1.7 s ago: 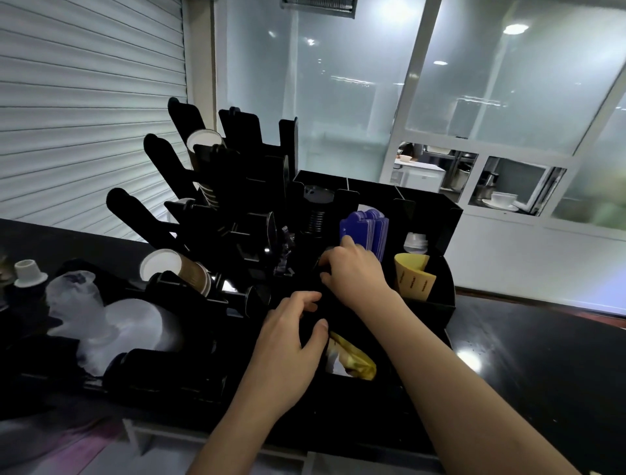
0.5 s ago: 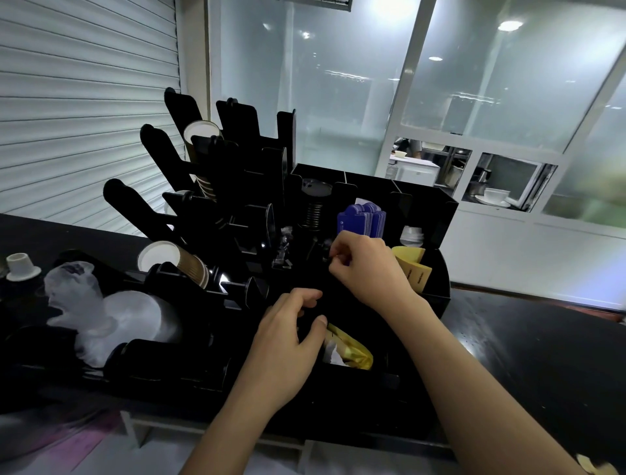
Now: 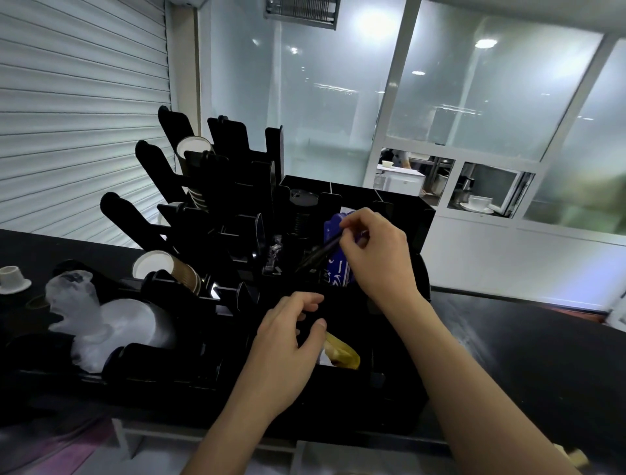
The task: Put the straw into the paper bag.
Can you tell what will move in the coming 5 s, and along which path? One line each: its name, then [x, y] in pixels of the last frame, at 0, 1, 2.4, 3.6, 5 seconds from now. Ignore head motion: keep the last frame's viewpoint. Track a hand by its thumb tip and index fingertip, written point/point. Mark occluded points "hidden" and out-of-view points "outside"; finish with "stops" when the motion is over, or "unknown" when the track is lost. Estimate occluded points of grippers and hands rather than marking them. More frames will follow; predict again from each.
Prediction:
black wrapped straw: [321, 254] [328, 241] [314, 256] [357, 286] [414, 461]
left hand: [323, 319]/[328, 294] [315, 330]/[321, 304] [311, 335]/[317, 311] [338, 336]/[336, 283] [341, 473]/[354, 456]
right hand: [349, 230]/[342, 227] [355, 220]/[351, 216] [337, 219]/[331, 218] [393, 257]/[385, 254] [435, 442]/[448, 463]

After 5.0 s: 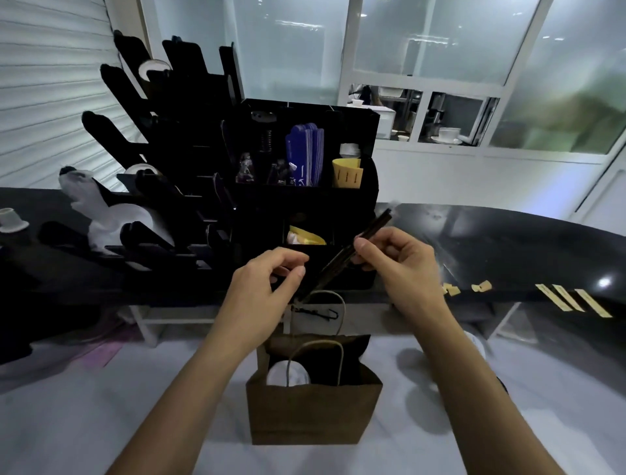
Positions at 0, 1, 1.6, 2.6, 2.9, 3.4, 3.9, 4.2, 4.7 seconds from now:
black wrapped straw: [345, 255] [355, 326] [327, 341] hidden hidden hidden hidden hidden hidden
brown paper bag with handles: [313, 394] [315, 397] [311, 394] [308, 394] [310, 395] [325, 407] [361, 434] [362, 436] [367, 429]
left hand: [300, 271]/[308, 262] [300, 393]/[290, 347] [301, 415]/[285, 331] [300, 417]/[278, 321] [300, 417]/[280, 322] [312, 430]/[298, 332] [348, 429]/[335, 350] [345, 400]/[343, 361] [440, 375]/[435, 358]
right hand: [358, 242]/[365, 249] [352, 337]/[355, 334] [327, 350]/[327, 343] [299, 353]/[298, 345] [320, 347]/[315, 340] [378, 364]/[376, 355] [422, 387]/[418, 374] [425, 385]/[419, 375] [480, 387]/[473, 375]

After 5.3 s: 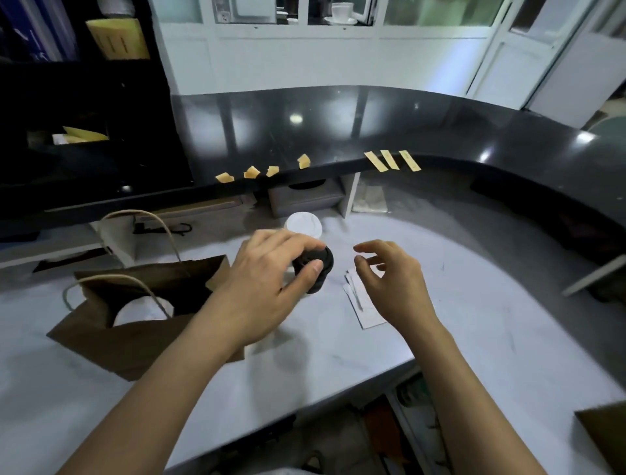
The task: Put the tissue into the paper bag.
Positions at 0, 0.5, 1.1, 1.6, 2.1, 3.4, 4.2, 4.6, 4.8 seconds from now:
brown paper bag with handles: [147, 318] [147, 318] [147, 318] [147, 318] [147, 318] [147, 318] [160, 324] [148, 324] [143, 329]
white tissue: [366, 299] [366, 299] [377, 281] [382, 267] [359, 281] [269, 236] [220, 255] [170, 265] [148, 284]
left hand: [317, 260]/[324, 248] [363, 285]/[367, 274] [345, 289]/[349, 281] [341, 284]/[346, 276] [344, 274]/[340, 254] [53, 219]/[74, 208] [126, 304]/[117, 280] [132, 330]/[127, 264] [133, 330]/[117, 256]
right hand: [361, 257]/[356, 251] [388, 294]/[388, 286] [376, 298]/[377, 305] [395, 260]/[389, 264] [363, 252]/[357, 256] [277, 218]/[281, 218] [214, 247]/[218, 251] [162, 292]/[161, 286] [153, 308]/[144, 303]

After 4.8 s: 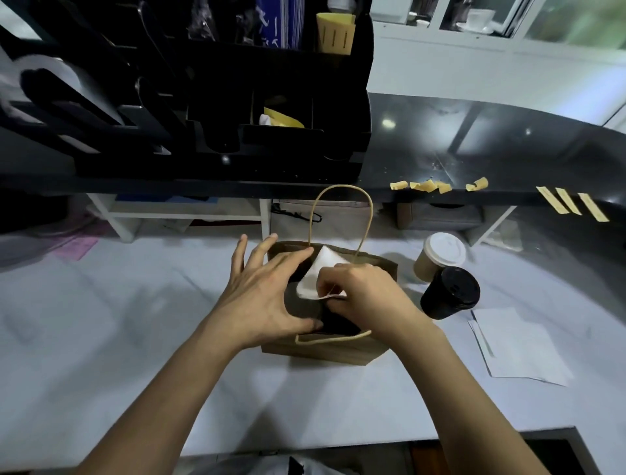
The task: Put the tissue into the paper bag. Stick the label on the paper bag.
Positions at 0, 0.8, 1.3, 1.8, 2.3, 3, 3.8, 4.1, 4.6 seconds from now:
brown paper bag with handles: [323, 318] [289, 303] [283, 306] [277, 305] [281, 306] [289, 294] [288, 294] [289, 293] [286, 298]
white tissue: [323, 274] [292, 285] [287, 280] [287, 280] hidden hidden hidden hidden hidden
tan sticker label: [399, 185] [399, 185] [399, 185] [399, 185] [399, 185] [399, 185] [394, 189] [380, 196] [360, 231]
left hand: [324, 320]/[313, 243] [280, 294]/[263, 235] [227, 260]/[222, 255] [242, 298]/[237, 273] [242, 276]/[246, 255] [248, 263]/[253, 260] [248, 266]/[251, 262] stops
right hand: [329, 300]/[323, 293] [321, 268]/[315, 266] [350, 249]/[341, 274] [317, 285]/[324, 279] [334, 279]/[333, 258] [366, 206]/[365, 219] [388, 193]/[393, 194] [376, 199]/[375, 201] [363, 233]/[360, 228]

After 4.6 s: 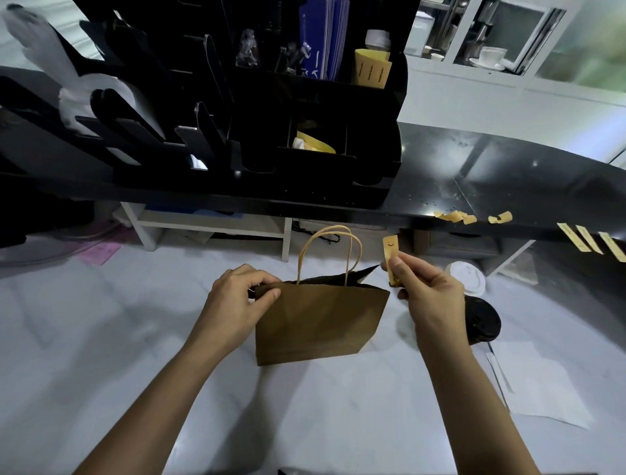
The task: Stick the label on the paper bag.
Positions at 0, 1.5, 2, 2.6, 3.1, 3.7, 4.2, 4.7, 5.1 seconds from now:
brown paper bag with handles: [315, 319] [305, 325] [305, 325] [306, 324] [306, 322] [307, 321] [288, 315] stops
tan sticker label: [392, 259] [277, 299] [278, 302] [280, 301] [284, 303] [287, 301] [257, 289] stops
left hand: [277, 290]/[284, 286] [270, 299]/[277, 287] [268, 299]/[280, 290] [269, 298]/[279, 293] [278, 292]/[279, 297] [281, 291]/[281, 294] [257, 278]/[258, 279] [290, 276]/[281, 272] [316, 290]/[318, 249]
right hand: [396, 260]/[392, 255] [274, 285]/[300, 300] [276, 295]/[293, 301] [277, 296]/[296, 312] [279, 305]/[298, 323] [285, 305]/[298, 321] [333, 290]/[342, 303] [354, 297]/[353, 287] [352, 298]/[349, 290]

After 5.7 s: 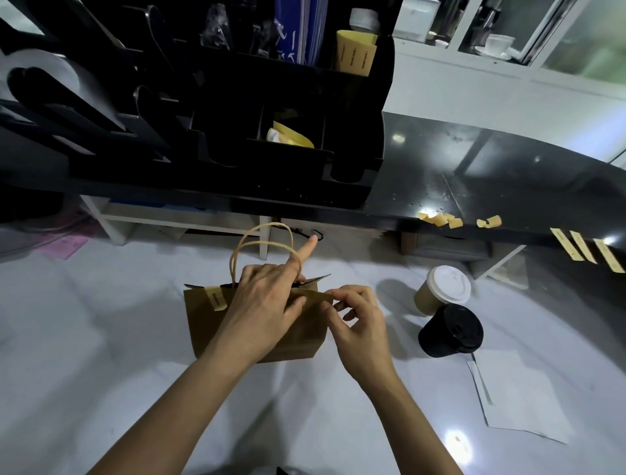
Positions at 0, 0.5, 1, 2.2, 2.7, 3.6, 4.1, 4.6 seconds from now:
brown paper bag with handles: [258, 323] [268, 315] [270, 314] [268, 317] stops
tan sticker label: [436, 219] [436, 219] [431, 224] [342, 277] [318, 279] [319, 293] [318, 291] [317, 298]
left hand: [309, 295]/[306, 229] [312, 288]/[314, 232] [313, 289]/[314, 233] [313, 290]/[314, 237] [309, 293]/[311, 271] [310, 278]/[316, 274] [320, 282]/[315, 280] [319, 281]/[315, 282]
right hand: [325, 304]/[323, 298] [413, 246]/[392, 259] [424, 223]/[414, 225] [346, 273]/[352, 268] [322, 277]/[343, 290] [318, 290]/[338, 295] [320, 294]/[340, 292] [311, 315]/[308, 310]

